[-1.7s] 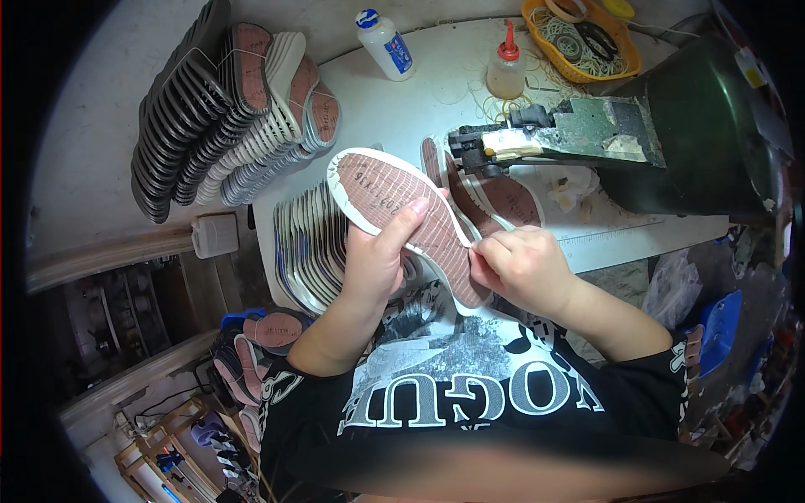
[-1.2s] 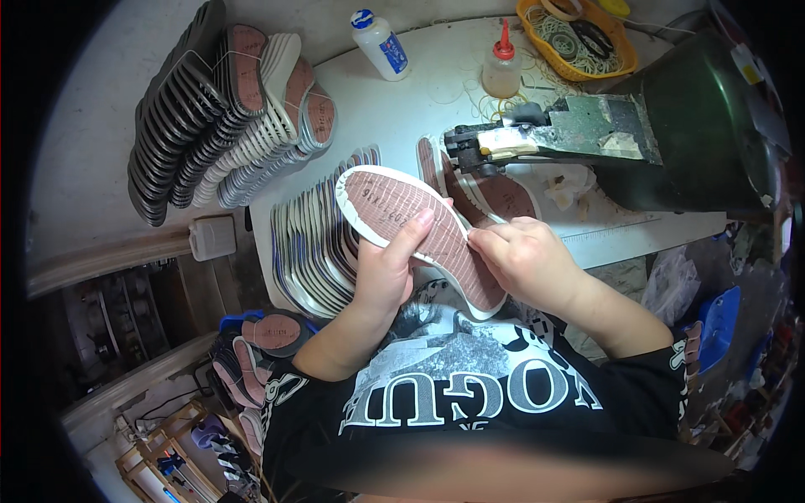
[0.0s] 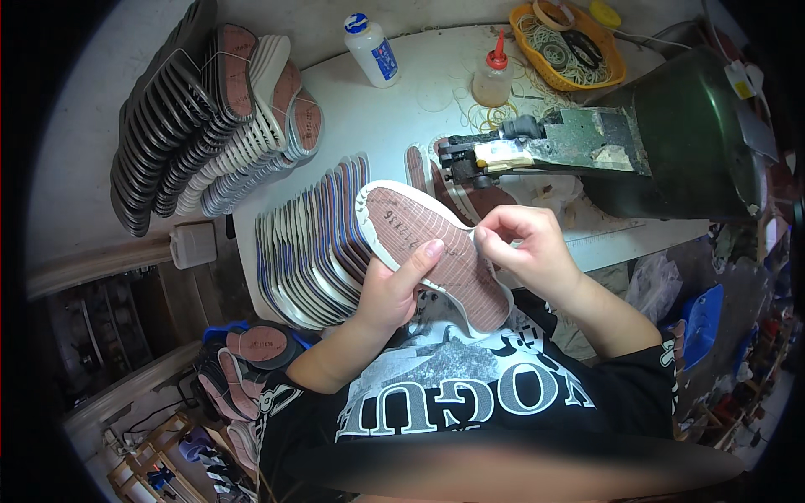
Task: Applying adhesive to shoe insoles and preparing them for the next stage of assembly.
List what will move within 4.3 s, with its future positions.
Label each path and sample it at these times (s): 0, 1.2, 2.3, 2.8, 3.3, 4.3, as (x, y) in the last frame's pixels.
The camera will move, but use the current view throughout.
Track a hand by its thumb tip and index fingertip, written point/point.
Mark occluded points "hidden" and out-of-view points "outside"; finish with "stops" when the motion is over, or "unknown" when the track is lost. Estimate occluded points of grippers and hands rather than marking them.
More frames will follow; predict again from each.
pink insole with white edging: (438, 254) (483, 158) (472, 168) (411, 202) (499, 208) (418, 219)
left hand: (433, 249)/(437, 224) (462, 77)/(465, 85) (479, 149)/(463, 124) (474, 143)/(445, 158) (478, 131)/(439, 171) (402, 144)/(425, 181)
right hand: (476, 242)/(478, 234) (507, 221)/(478, 225) (506, 163)/(469, 174) (496, 142)/(472, 165) (521, 252)/(503, 245) (432, 302)/(448, 284)

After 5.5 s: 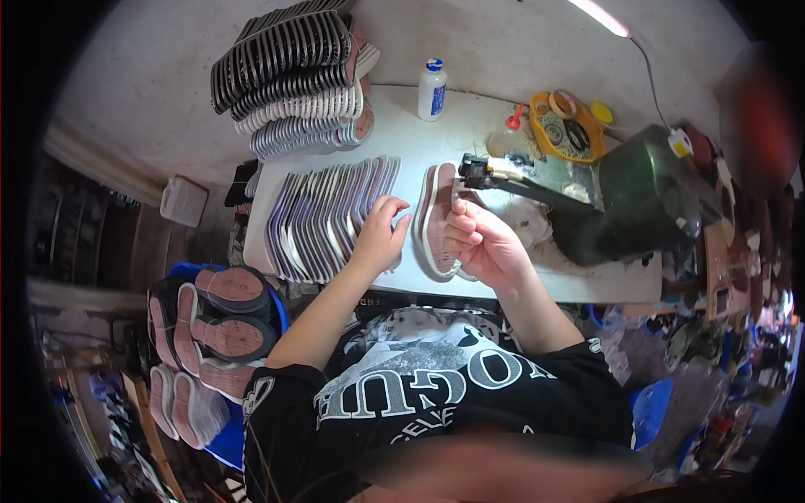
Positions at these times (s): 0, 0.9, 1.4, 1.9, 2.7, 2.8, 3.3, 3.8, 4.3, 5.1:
pink insole with white edging: (392, 201) (387, 220) (386, 216) (417, 205) (461, 189) (461, 174) (483, 178) (481, 173) (481, 159) (453, 181)
left hand: (408, 218)/(405, 208) (376, 221)/(380, 198) (378, 216)/(368, 193) (404, 177)/(421, 186) (473, 185)/(462, 161) (474, 165)/(463, 145) (483, 153)/(471, 147) (487, 149)/(470, 150) (478, 175)/(485, 155) (479, 176)/(443, 182)
right hand: (474, 212)/(465, 215) (394, 244)/(392, 246) (389, 243)/(391, 252) (450, 242)/(451, 253) (460, 226)/(454, 234) (465, 233)/(453, 222) (493, 226)/(481, 222) (483, 218)/(462, 226) (491, 183)/(464, 190) (500, 180)/(480, 187)

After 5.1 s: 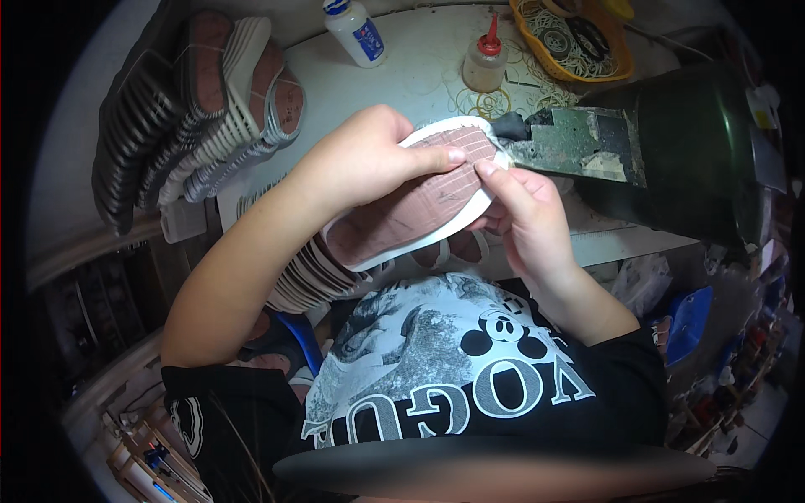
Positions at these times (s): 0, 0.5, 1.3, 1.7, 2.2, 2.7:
pink insole with white edging: (413, 199) (448, 202) (460, 150) (454, 148) (401, 198) (475, 207)
left hand: (456, 161)/(411, 172) (454, 172)/(434, 177) (440, 87)/(399, 80) (455, 153)/(452, 109) (463, 167)/(424, 169) (467, 149)/(422, 192)
right hand: (489, 167)/(462, 179) (470, 197)/(460, 186) (471, 217)/(448, 218) (483, 183)/(450, 193) (486, 170)/(455, 182) (493, 235)/(479, 227)

